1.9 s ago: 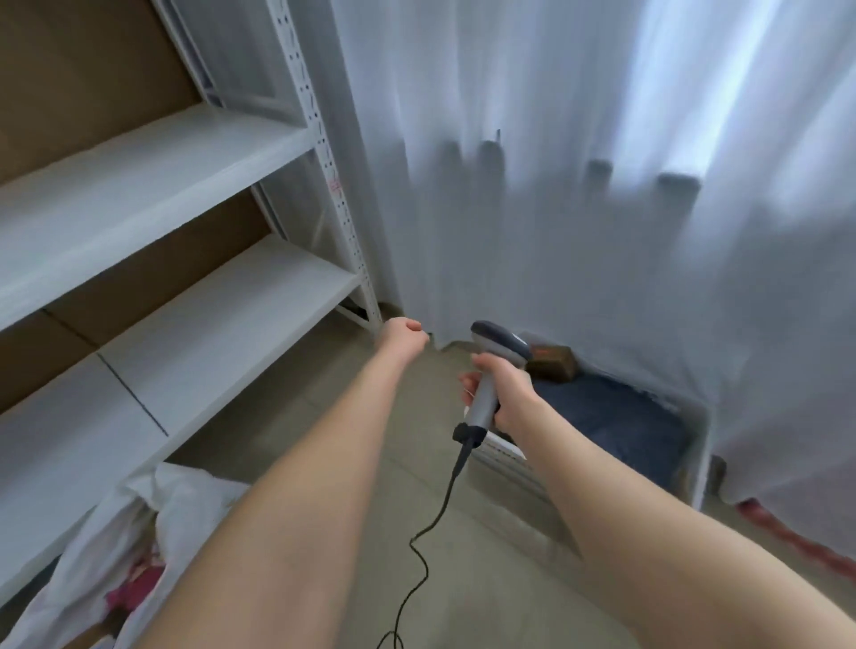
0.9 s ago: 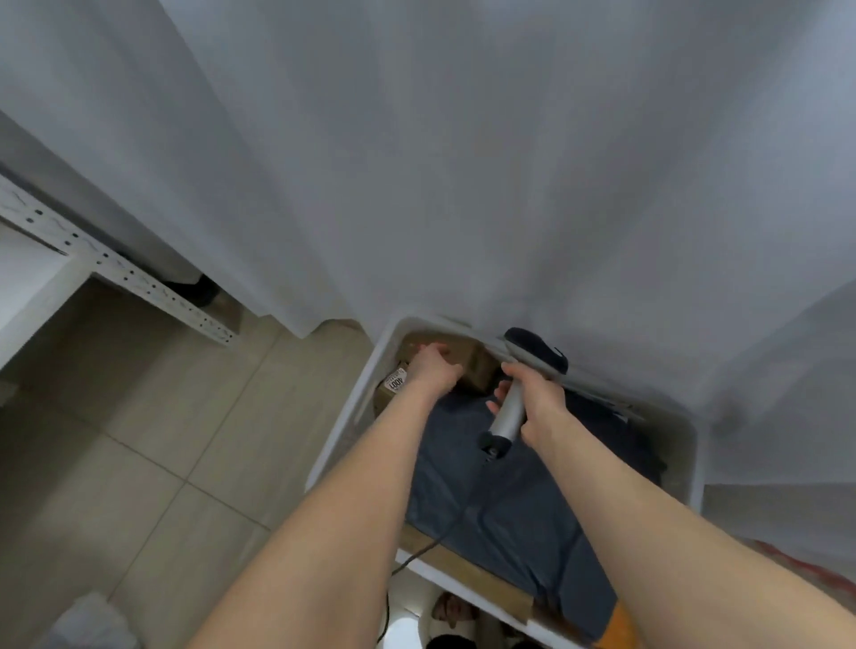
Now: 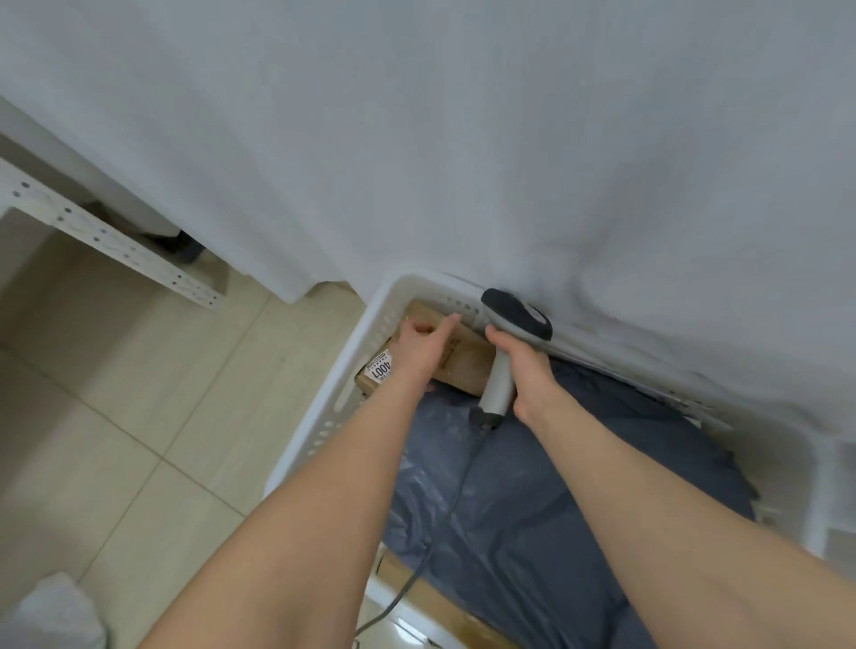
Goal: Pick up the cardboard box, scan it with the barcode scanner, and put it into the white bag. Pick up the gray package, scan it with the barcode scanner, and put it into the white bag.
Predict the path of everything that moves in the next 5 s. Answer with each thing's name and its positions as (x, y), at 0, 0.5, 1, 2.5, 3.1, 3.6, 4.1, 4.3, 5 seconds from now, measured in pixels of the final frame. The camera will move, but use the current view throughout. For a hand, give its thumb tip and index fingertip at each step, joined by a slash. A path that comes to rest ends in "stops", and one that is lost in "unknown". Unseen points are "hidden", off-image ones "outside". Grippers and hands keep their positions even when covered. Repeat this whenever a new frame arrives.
barcode scanner: (506, 355) (524, 360) hidden hidden hidden hidden hidden outside hidden
cardboard box with red mark: (448, 351) (423, 310) hidden hidden hidden hidden hidden outside hidden
left hand: (458, 315)/(436, 327) (382, 344)/(381, 333) unknown

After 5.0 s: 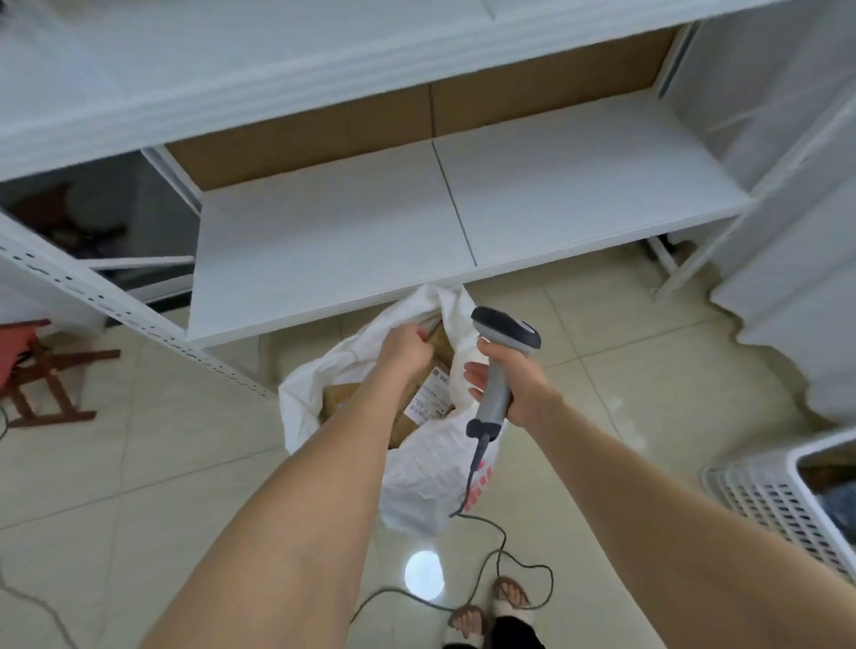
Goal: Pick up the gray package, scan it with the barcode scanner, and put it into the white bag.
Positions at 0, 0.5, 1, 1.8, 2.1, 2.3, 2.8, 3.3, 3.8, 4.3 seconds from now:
barcode scanner: (499, 367) outside outside outside outside outside outside outside outside hidden
gray plastic package: (840, 506) (840, 506) (840, 506) (840, 506) (840, 506) outside outside outside outside outside
left hand: (425, 341)/(429, 334) (732, 314)/(723, 289) outside outside outside outside outside outside outside outside
right hand: (473, 348)/(477, 354) outside outside outside outside outside outside outside outside unknown

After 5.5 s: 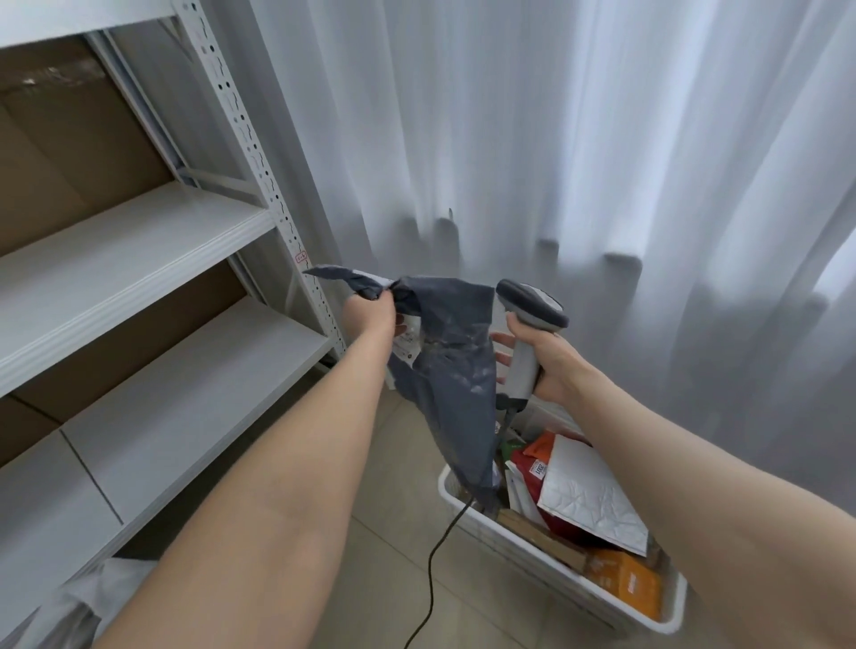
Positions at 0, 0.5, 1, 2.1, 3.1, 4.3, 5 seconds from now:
barcode scanner: (526, 341) (507, 326) (491, 302) (495, 325) (483, 317) (530, 312) (507, 322)
gray plastic package: (441, 368) (420, 372) (442, 378) (430, 375) (427, 404) (423, 347) (416, 376)
left hand: (386, 290)/(380, 300) (357, 276)/(352, 286) (407, 330)/(362, 244) (388, 279)/(380, 305) (432, 312)/(433, 314) (349, 293)/(340, 272) (367, 315)/(362, 322)
right hand: (499, 320)/(499, 322) (477, 337)/(486, 324) (470, 314)/(472, 298) (467, 322)/(474, 311) (444, 317)/(456, 309) (504, 298)/(516, 299) (481, 308)/(485, 311)

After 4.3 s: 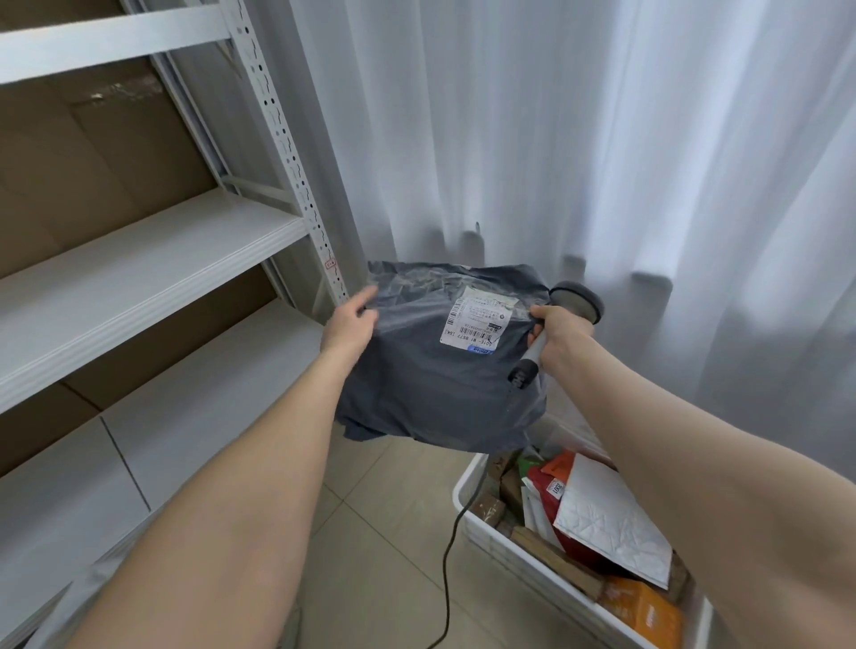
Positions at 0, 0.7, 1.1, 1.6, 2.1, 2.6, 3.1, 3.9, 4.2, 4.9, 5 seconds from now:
barcode scanner: (552, 329) (528, 338) (512, 353) (491, 354) (453, 351) (311, 416) (25, 592) outside outside outside outside
gray plastic package: (444, 359) (432, 387) (437, 392) (424, 390) (400, 390) (271, 431) outside outside outside outside outside
white woven bag: (74, 602) (74, 602) (74, 602) (74, 602) (74, 602) (74, 602) (74, 602) (74, 602) (74, 602) outside outside
left hand: (375, 302)/(367, 282) (391, 324)/(386, 330) (378, 329)/(360, 343) (362, 329)/(345, 343) (329, 332)/(319, 347) (190, 416)/(180, 431) outside outside outside outside outside
right hand: (527, 313)/(539, 316) (503, 323)/(507, 326) (485, 341)/(486, 345) (462, 344)/(464, 347) (426, 344)/(426, 346) (275, 410)/(287, 412) outside outside outside outside outside

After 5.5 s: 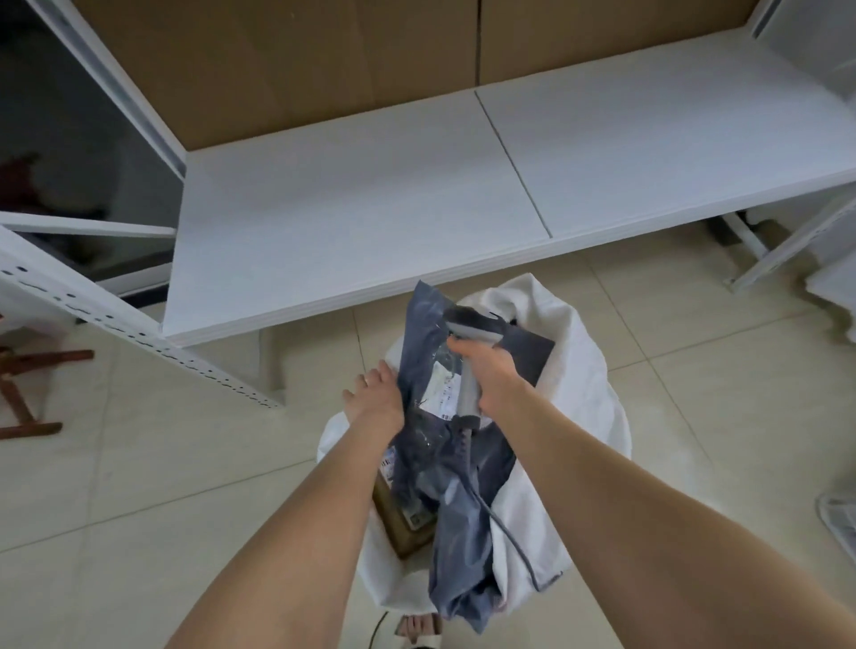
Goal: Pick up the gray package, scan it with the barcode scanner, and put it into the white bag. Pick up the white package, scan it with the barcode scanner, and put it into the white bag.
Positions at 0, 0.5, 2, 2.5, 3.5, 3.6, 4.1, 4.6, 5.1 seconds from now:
barcode scanner: (471, 367) (452, 367) (671, 454) (686, 483) hidden hidden hidden outside outside
gray plastic package: (457, 435) (457, 435) (478, 401) (497, 416) hidden hidden outside hidden hidden
white woven bag: (475, 448) (470, 437) (485, 434) (495, 445) (508, 411) (508, 411) (508, 411) (508, 411) hidden
left hand: (389, 407)/(377, 358) (304, 275)/(314, 276) (517, 518)/(503, 500) (520, 495)/(524, 454) outside outside outside outside outside
right hand: (447, 342)/(456, 352) (428, 350)/(437, 361) (642, 445)/(656, 455) (658, 468)/(666, 469) unknown

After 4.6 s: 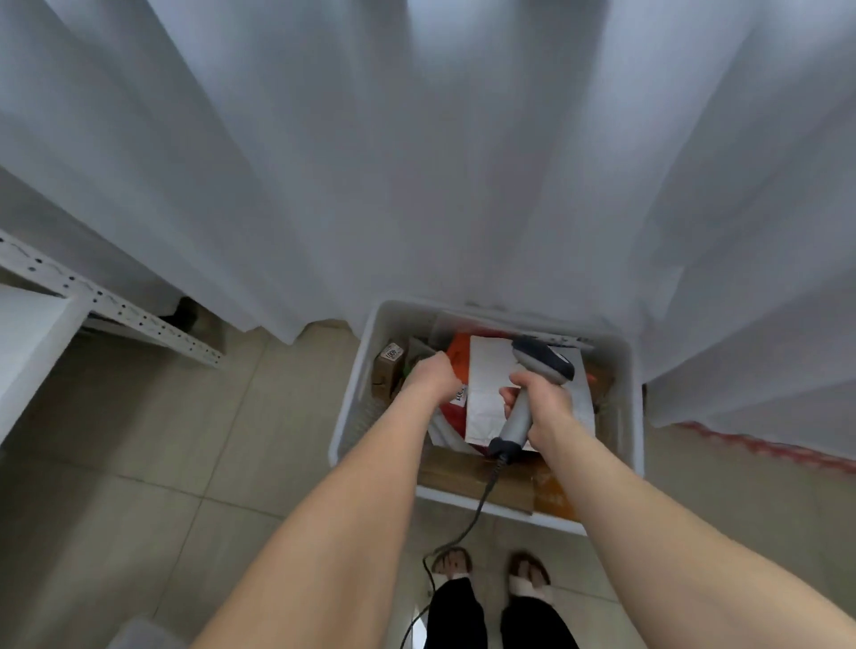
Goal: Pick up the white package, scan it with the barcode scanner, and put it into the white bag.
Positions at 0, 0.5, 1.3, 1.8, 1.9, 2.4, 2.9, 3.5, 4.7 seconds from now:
barcode scanner: (528, 392) (545, 386) (505, 280) (318, 50) (274, 43) outside outside outside hidden
white padded package: (524, 392) (535, 400) (420, 312) (92, 201) (47, 211) outside outside outside hidden
left hand: (455, 379)/(446, 367) (499, 387)/(477, 379) (335, 350)/(399, 329) outside outside outside outside outside unknown
right hand: (509, 380)/(514, 384) (528, 374)/(540, 379) (470, 288)/(486, 283) (209, 166)/(223, 140) (191, 160)/(208, 127) outside outside outside unknown

